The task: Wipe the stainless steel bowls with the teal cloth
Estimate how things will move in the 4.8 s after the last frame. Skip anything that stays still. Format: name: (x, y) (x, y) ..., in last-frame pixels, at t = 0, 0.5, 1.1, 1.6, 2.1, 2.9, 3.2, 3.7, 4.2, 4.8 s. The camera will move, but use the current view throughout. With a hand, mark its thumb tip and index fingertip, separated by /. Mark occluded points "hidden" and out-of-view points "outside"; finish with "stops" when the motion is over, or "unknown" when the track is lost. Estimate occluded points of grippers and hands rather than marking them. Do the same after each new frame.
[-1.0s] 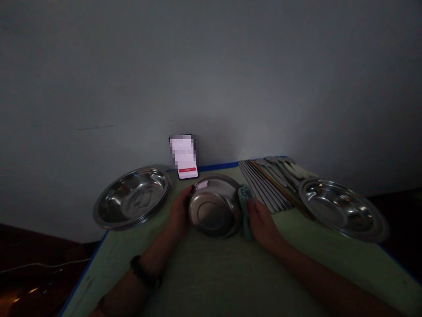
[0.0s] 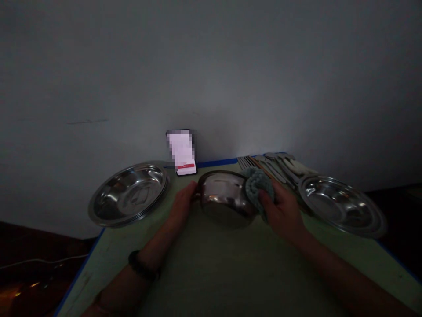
small stainless steel bowl: (226, 199) (215, 204) (214, 201) (234, 222) (221, 214) (223, 196) (222, 195) (221, 196) (222, 196) (224, 198)
teal cloth: (258, 188) (223, 229) (233, 208) (250, 202) (239, 200) (244, 195) stops
left hand: (199, 181)/(207, 192) (201, 201)/(203, 178) (200, 202)/(196, 178) (219, 221)/(222, 190) (205, 205)/(205, 184) (217, 208)/(216, 198) (216, 209)/(216, 198) (216, 208)/(215, 198) (217, 207)/(216, 198) (218, 212)/(216, 195)
right hand: (251, 192)/(247, 196) (233, 243)/(223, 226) (235, 202)/(238, 194) (252, 197)/(248, 183) (240, 198)/(239, 203) (244, 194)/(243, 186) (244, 195)/(243, 187) (243, 195)/(242, 187) (244, 195)/(243, 187) (245, 198)/(245, 182)

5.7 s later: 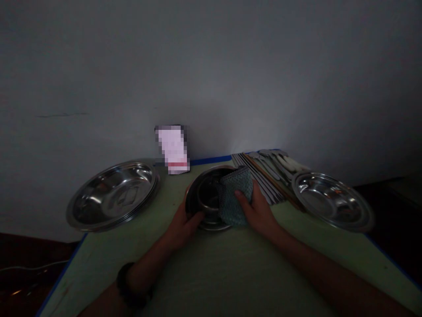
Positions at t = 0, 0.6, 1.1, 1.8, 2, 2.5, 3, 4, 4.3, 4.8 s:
small stainless steel bowl: (214, 198) (214, 199) (215, 199) (215, 205) (211, 191) (216, 196) (210, 191) (207, 185) (210, 183) (210, 185)
teal cloth: (235, 195) (235, 196) (235, 198) (237, 198) (233, 199) (244, 190) (232, 195) (233, 194) (230, 197) (236, 194)
left hand: (208, 209)/(205, 189) (207, 205)/(204, 185) (207, 205)/(205, 186) (202, 205)/(199, 182) (196, 196)/(183, 176) (206, 202)/(208, 197) (201, 199)/(199, 189) (198, 194)/(202, 212) (201, 195)/(202, 217) (196, 196)/(197, 215)
right hand: (238, 191)/(239, 185) (237, 193)/(239, 184) (239, 193)/(239, 185) (240, 192)/(242, 187) (236, 195)/(239, 187) (246, 187)/(252, 178) (239, 189)/(239, 193) (237, 193)/(246, 196) (236, 192)/(243, 194) (239, 191)/(244, 187)

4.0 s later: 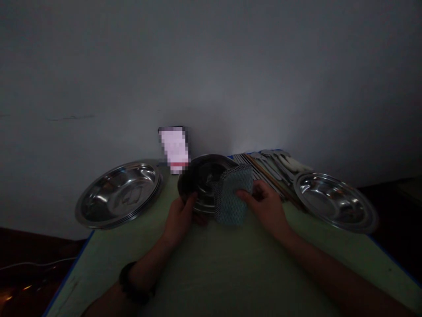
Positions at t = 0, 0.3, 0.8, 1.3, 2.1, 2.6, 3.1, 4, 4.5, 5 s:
small stainless steel bowl: (209, 184) (212, 182) (212, 184) (209, 186) (208, 187) (207, 189) (207, 185) (214, 183) (205, 174) (200, 179)
teal cloth: (234, 194) (232, 197) (237, 194) (231, 200) (234, 198) (230, 199) (228, 194) (237, 187) (222, 193) (214, 203)
left hand: (200, 193)/(204, 211) (203, 195)/(204, 216) (199, 196)/(199, 214) (193, 192)/(196, 194) (190, 194)/(198, 191) (191, 198)/(194, 201) (193, 195)/(195, 205) (202, 200)/(201, 199) (206, 201)/(205, 214) (191, 195)/(192, 205)
right hand: (238, 192)/(248, 196) (237, 191)/(245, 194) (241, 191)/(245, 187) (236, 192)/(239, 191) (240, 188)/(239, 194) (237, 189)/(236, 191) (234, 185)/(236, 187) (242, 181)/(244, 182) (229, 188)/(232, 189) (225, 196)/(223, 189)

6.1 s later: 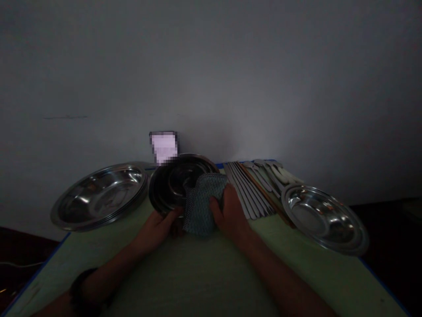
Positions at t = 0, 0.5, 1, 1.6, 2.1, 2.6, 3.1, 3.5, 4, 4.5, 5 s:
small stainless steel bowl: (185, 187) (189, 187) (188, 187) (202, 206) (200, 209) (200, 202) (196, 199) (197, 203) (200, 202) (208, 206) (201, 200)
teal cloth: (204, 203) (203, 204) (207, 203) (225, 204) (235, 198) (227, 192) (216, 203) (227, 210) (224, 214) (238, 197) (230, 208)
left hand: (183, 208)/(181, 226) (182, 207)/(175, 229) (186, 208)/(180, 227) (191, 223)/(187, 238) (188, 222)/(187, 227) (184, 219)/(185, 225) (184, 217)/(185, 222) (189, 222)/(187, 229) (193, 221)/(197, 240) (192, 217)/(192, 232) (197, 221)/(200, 225)
right hand: (213, 197)/(215, 187) (210, 201)/(216, 189) (217, 196)/(219, 189) (223, 197)/(231, 191) (240, 185)/(240, 182) (236, 194)/(232, 187) (220, 200)/(226, 186) (231, 193)/(223, 201) (221, 199)/(221, 210) (233, 194)/(232, 187) (227, 197)/(224, 199)

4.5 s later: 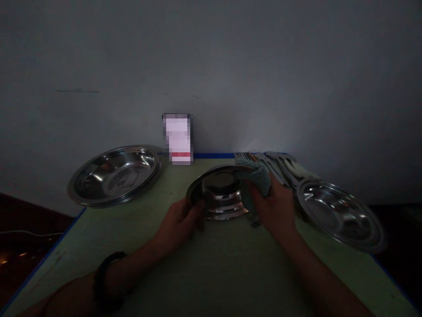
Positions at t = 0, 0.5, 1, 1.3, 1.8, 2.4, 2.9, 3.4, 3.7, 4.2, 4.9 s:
small stainless steel bowl: (222, 192) (215, 186) (211, 189) (214, 184) (211, 177) (209, 180) stops
teal cloth: (253, 186) (244, 196) (242, 197) (238, 197) (232, 191) stops
left hand: (205, 201)/(204, 216) (211, 205)/(212, 210) (208, 206)/(210, 215) (207, 201)/(208, 213) (201, 192)/(199, 191) (206, 201)/(200, 207) stops
right hand: (250, 182)/(248, 175) (242, 185)/(238, 187) (238, 189)/(235, 188) (235, 186)/(234, 186) (230, 179)/(228, 181) stops

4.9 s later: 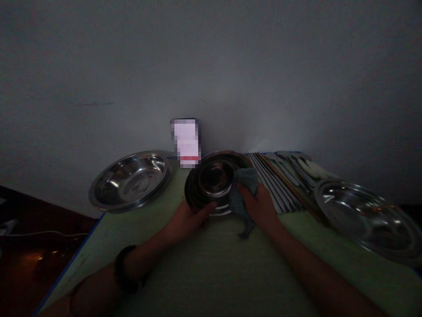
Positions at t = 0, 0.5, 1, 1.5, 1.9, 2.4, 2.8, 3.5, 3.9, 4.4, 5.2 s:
small stainless steel bowl: (218, 183) (222, 184) (223, 177) (223, 176) (227, 179) (228, 181) (223, 181) (221, 184) (222, 182) (221, 180) (224, 181)
teal cloth: (242, 194) (246, 194) (247, 188) (246, 189) (251, 186) (252, 186) (252, 180) (251, 180) (251, 179) (252, 176) (252, 185)
left hand: (217, 205)/(211, 212) (215, 202)/(212, 203) (215, 200)/(206, 182) (210, 195)/(210, 191) (198, 194)/(195, 191) (202, 194)/(196, 183) (194, 192)/(191, 183) (195, 196)/(191, 174) (194, 191)/(193, 183) (199, 193)/(199, 179) (203, 192)/(199, 173)
right hand: (239, 183)/(237, 184) (245, 181)/(241, 181) (242, 180)/(242, 180) (242, 180)/(240, 183) (251, 178)/(246, 179) (250, 180)/(247, 175) (250, 184)/(247, 173) (249, 188)/(246, 170) (249, 187)/(248, 169) (249, 188)/(247, 168) (247, 181)/(249, 174)

